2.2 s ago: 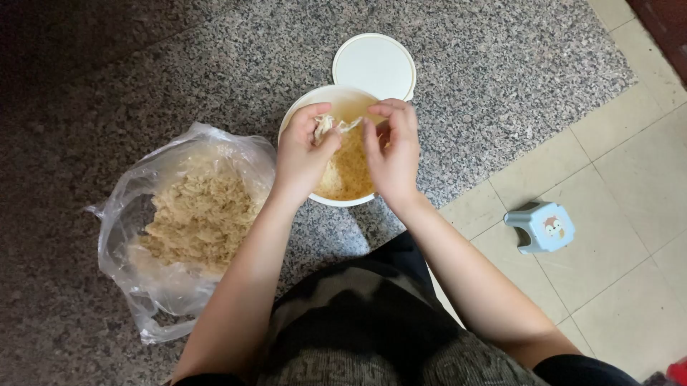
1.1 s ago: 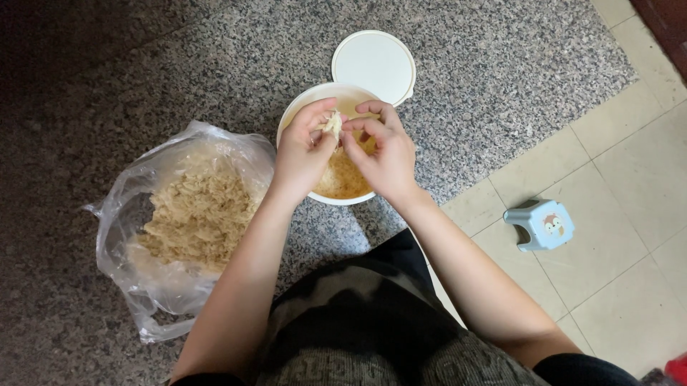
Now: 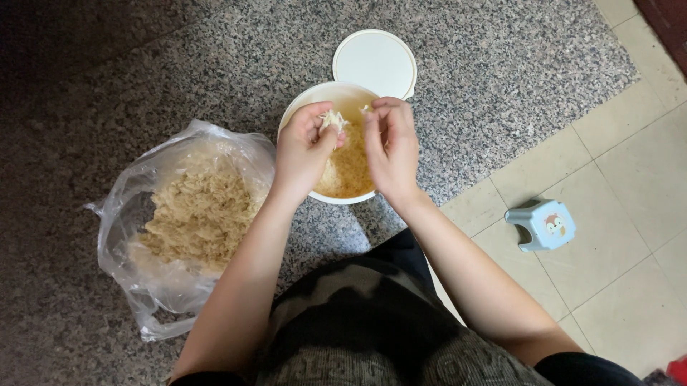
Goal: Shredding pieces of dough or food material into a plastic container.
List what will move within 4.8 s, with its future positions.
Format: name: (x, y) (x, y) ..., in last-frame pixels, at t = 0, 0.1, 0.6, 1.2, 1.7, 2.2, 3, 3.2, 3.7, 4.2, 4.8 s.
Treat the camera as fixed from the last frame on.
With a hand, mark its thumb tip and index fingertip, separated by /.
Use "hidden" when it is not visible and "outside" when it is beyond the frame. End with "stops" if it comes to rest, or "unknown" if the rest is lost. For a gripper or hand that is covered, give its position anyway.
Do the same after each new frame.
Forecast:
left hand: (333, 129)/(329, 105) (333, 131)/(330, 106) (334, 128)/(333, 110) (331, 127)/(329, 107) (334, 126)/(330, 103) (334, 126)/(329, 101) (335, 130)/(330, 104) (335, 130)/(330, 104) (330, 129)/(328, 104) (342, 128)/(344, 123) (337, 130)/(340, 127)
right hand: (370, 115)/(370, 121) (358, 122)/(361, 116) (359, 126)/(358, 125) (368, 120)/(366, 113) (354, 125)/(355, 123) (355, 122)/(362, 118) (350, 130)/(353, 130) (347, 133)/(353, 131) (363, 124)/(361, 125) (354, 126)/(353, 129) (363, 122)/(362, 123)

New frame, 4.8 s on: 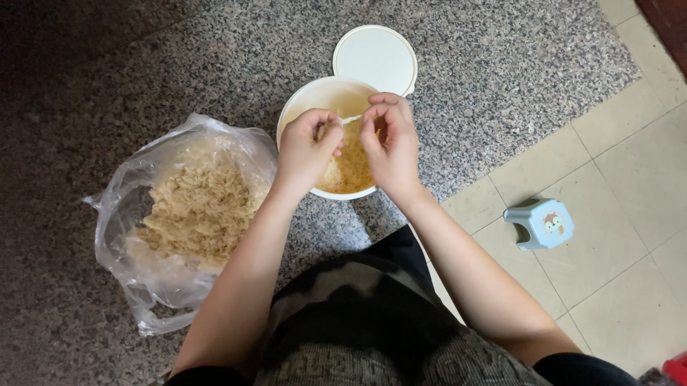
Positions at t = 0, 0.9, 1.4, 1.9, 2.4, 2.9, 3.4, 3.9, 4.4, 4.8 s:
small clump of pale food shreds: (331, 125) (328, 124) (330, 118) (321, 116) (323, 118) (330, 117) (320, 116) (334, 126) stops
left hand: (339, 127)/(342, 124) (322, 113)/(326, 103) (328, 131)/(327, 94) (323, 125)/(321, 95) (316, 125)/(321, 98) (329, 127)/(326, 96) (322, 125)/(324, 103) (343, 125)/(344, 120) (344, 129)/(345, 122) (339, 123)/(340, 117)
right hand: (365, 118)/(364, 120) (355, 122)/(355, 121) (342, 136)/(346, 132) (361, 120)/(360, 120) (363, 118)/(364, 113) (341, 129)/(345, 121) (362, 115)/(361, 114) (355, 115)/(352, 114) (352, 117)/(350, 113) (351, 123)/(353, 119)

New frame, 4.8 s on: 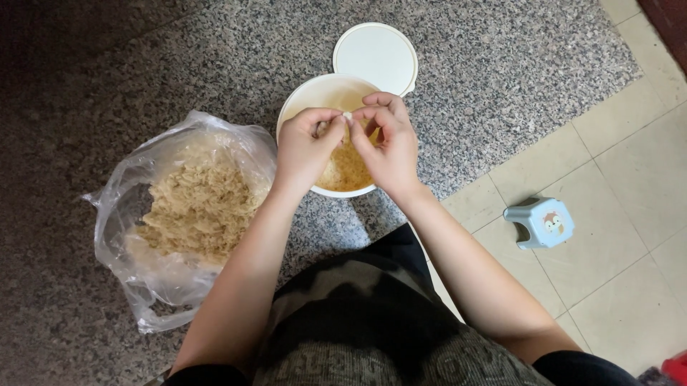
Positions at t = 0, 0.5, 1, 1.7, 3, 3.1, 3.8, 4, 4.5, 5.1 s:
left hand: (340, 122)/(340, 115) (339, 123)/(338, 117) (338, 122)/(341, 111) (328, 127)/(330, 89) (347, 126)/(346, 121) (347, 127)/(346, 122) (347, 128)/(346, 124) (342, 125)/(343, 122) (337, 122)/(340, 118) (344, 126)/(346, 122)
right hand: (351, 121)/(354, 117) (363, 117)/(364, 116) (370, 114)/(362, 105) (345, 125)/(350, 113) (352, 118)/(351, 116) (354, 117)/(350, 115) (353, 124)/(355, 126) (359, 123)/(359, 126) (369, 113)/(368, 116) (352, 124)/(355, 123)

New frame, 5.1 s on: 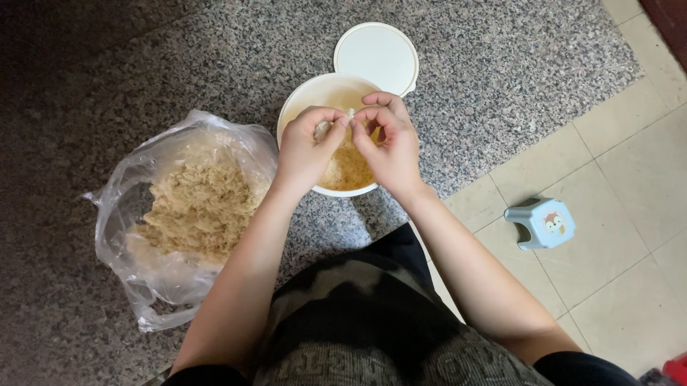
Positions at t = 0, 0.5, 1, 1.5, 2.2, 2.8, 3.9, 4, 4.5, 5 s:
left hand: (345, 125)/(346, 121) (333, 119)/(336, 115) (348, 124)/(347, 118) (337, 122)/(339, 117) (310, 118)/(323, 92) (324, 129)/(326, 88) (341, 129)/(350, 122) (347, 123)/(348, 118) (342, 122)/(342, 117) (343, 127)/(340, 121)
right hand: (352, 123)/(356, 122) (371, 110)/(369, 113) (355, 121)/(355, 122) (366, 113)/(370, 111) (357, 122)/(354, 120) (339, 140)/(345, 136) (371, 109)/(372, 108) (364, 113)/(368, 112) (353, 121)/(355, 117) (356, 121)/(357, 121)

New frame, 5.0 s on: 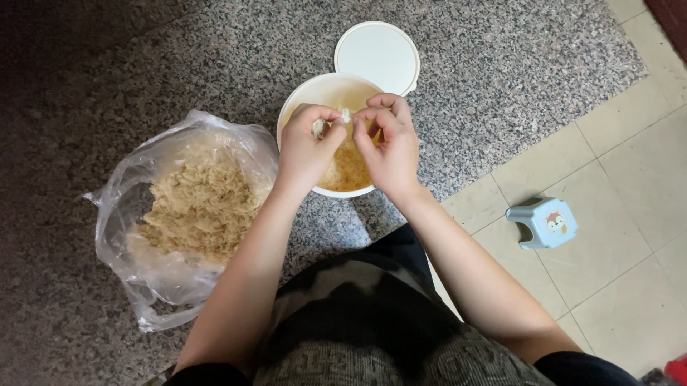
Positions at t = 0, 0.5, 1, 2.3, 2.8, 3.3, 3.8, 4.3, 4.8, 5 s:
left hand: (343, 126)/(341, 120) (341, 126)/(339, 120) (343, 123)/(340, 119) (346, 126)/(346, 119) (341, 123)/(341, 116) (338, 121)/(338, 116) (341, 122)/(341, 118) (312, 101)/(321, 91) (323, 122)/(316, 85) (325, 124)/(318, 84)
right hand: (356, 121)/(357, 120) (361, 117)/(360, 117) (357, 117)/(357, 115) (352, 122)/(355, 122) (354, 120)/(356, 108) (368, 115)/(370, 99) (370, 113)/(366, 109) (354, 126)/(355, 114) (339, 136)/(344, 134) (346, 130)/(354, 131)

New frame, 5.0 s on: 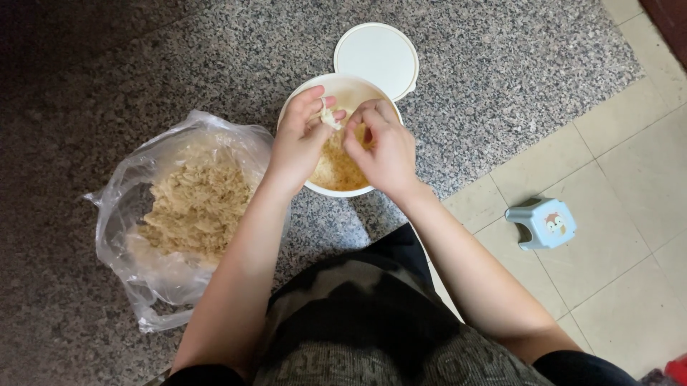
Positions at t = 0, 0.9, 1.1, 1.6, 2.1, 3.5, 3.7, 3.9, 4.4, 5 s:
left hand: (325, 126)/(317, 85) (327, 126)/(321, 92) (329, 128)/(321, 92) (326, 127)/(319, 91) (326, 128)/(320, 91) (332, 124)/(322, 92) (332, 124)/(322, 92) (335, 124)/(324, 94) (335, 123)/(324, 92) (338, 128)/(328, 97)
right hand: (345, 131)/(353, 132) (358, 121)/(360, 110) (339, 134)/(339, 122) (361, 119)/(360, 108) (362, 118)/(363, 118) (340, 132)/(344, 123) (339, 134)/(342, 124) (344, 130)/(347, 126) (348, 128)/(353, 126) (351, 136)/(356, 133)

